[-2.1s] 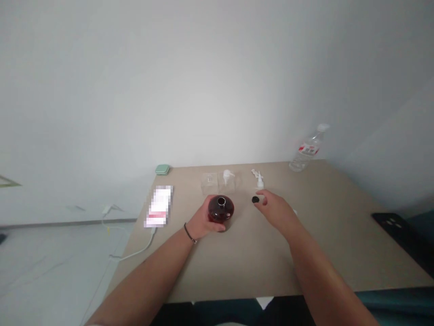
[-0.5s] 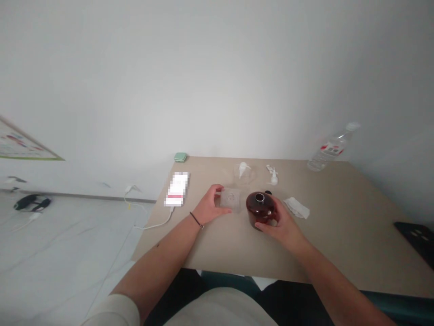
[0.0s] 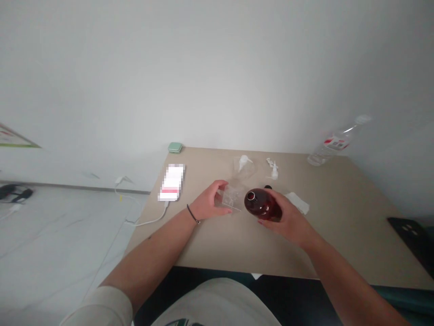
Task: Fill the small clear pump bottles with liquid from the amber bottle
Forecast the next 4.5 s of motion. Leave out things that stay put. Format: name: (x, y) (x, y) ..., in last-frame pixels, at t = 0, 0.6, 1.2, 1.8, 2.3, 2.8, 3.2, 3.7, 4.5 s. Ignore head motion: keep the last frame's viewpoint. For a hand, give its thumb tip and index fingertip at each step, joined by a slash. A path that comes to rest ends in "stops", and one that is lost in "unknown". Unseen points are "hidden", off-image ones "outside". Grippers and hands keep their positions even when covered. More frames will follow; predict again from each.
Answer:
amber bottle: (262, 205) (261, 201) (261, 198) stops
right hand: (259, 218)/(260, 190) (260, 214)/(258, 188) (262, 209)/(256, 185) stops

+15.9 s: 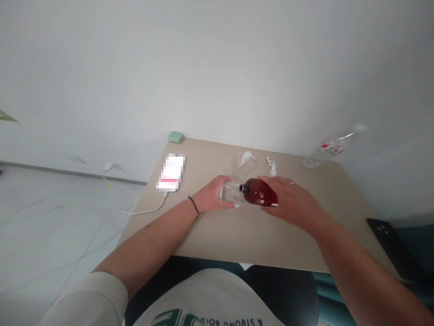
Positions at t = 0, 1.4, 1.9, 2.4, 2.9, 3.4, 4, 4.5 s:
amber bottle: (260, 193) (277, 204) stops
white tissue: hidden (305, 203) hidden hidden hidden (289, 200) (264, 226) (226, 179)
left hand: (235, 208)/(232, 182) (230, 202)/(222, 167) (232, 203)/(224, 168) (232, 203)/(225, 169) (231, 203)/(224, 170) (229, 202)/(224, 172) (230, 207)/(229, 177) (226, 209)/(231, 181)
right hand: (263, 202)/(259, 179) (287, 210)/(289, 192) unknown

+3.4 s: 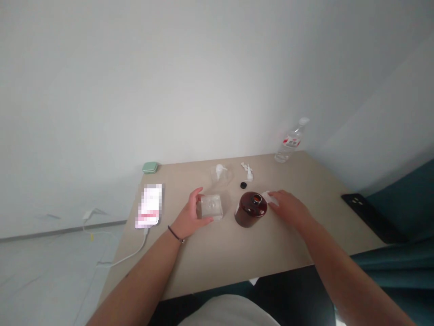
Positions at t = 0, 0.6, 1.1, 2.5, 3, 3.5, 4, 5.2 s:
square clear bottle: (212, 206) (211, 208) (204, 211) (201, 214) (201, 219) (199, 219) (201, 219) (205, 220)
white tissue: (269, 198) (239, 237) (201, 197) (202, 204) (201, 205) (202, 211) (288, 219) (277, 205)
left hand: (211, 219)/(201, 189) (213, 224)/(207, 194) (208, 227)/(208, 197) (210, 224)/(194, 203) (210, 228)/(187, 204) (207, 227)/(191, 205) (210, 228)/(192, 207) (212, 230)/(198, 209)
right hand: (271, 200)/(268, 194) (240, 238)/(232, 234) (208, 195)/(201, 196) (210, 205)/(201, 202) (210, 208)/(200, 203) (210, 217)/(201, 214) (299, 227)/(290, 218) (254, 179)/(248, 181)

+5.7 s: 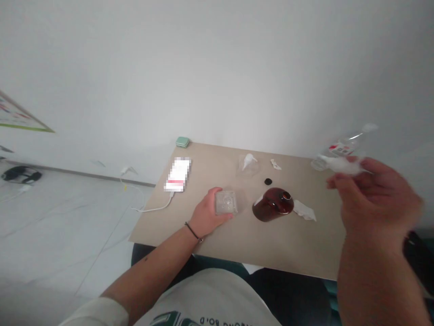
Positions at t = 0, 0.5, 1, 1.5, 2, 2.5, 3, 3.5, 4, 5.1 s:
square clear bottle: (226, 202) (226, 204) (224, 204) (227, 206) (228, 205) (229, 208) (227, 207) (234, 208) hidden (234, 210)
white pump head: (343, 166) (237, 196) (227, 198) (232, 198) (234, 197) (235, 198) (234, 197) (239, 197) (236, 192) (237, 197)
left hand: (231, 215)/(221, 190) (232, 218)/(219, 186) (232, 219)/(220, 187) (232, 217)/(231, 190) (232, 216)/(233, 195) (233, 219)/(233, 197) (233, 217)/(231, 194) (233, 201)/(242, 199) (236, 202)/(241, 199) (231, 201)/(240, 198)
right hand: (338, 170)/(351, 156) (237, 201)/(235, 191) (228, 201)/(226, 194) (229, 202)/(226, 192) (231, 205)/(228, 194) (238, 206)/(234, 200) (233, 204)/(233, 201) (230, 204)/(228, 196) (234, 203)/(229, 197) (229, 205)/(232, 204)

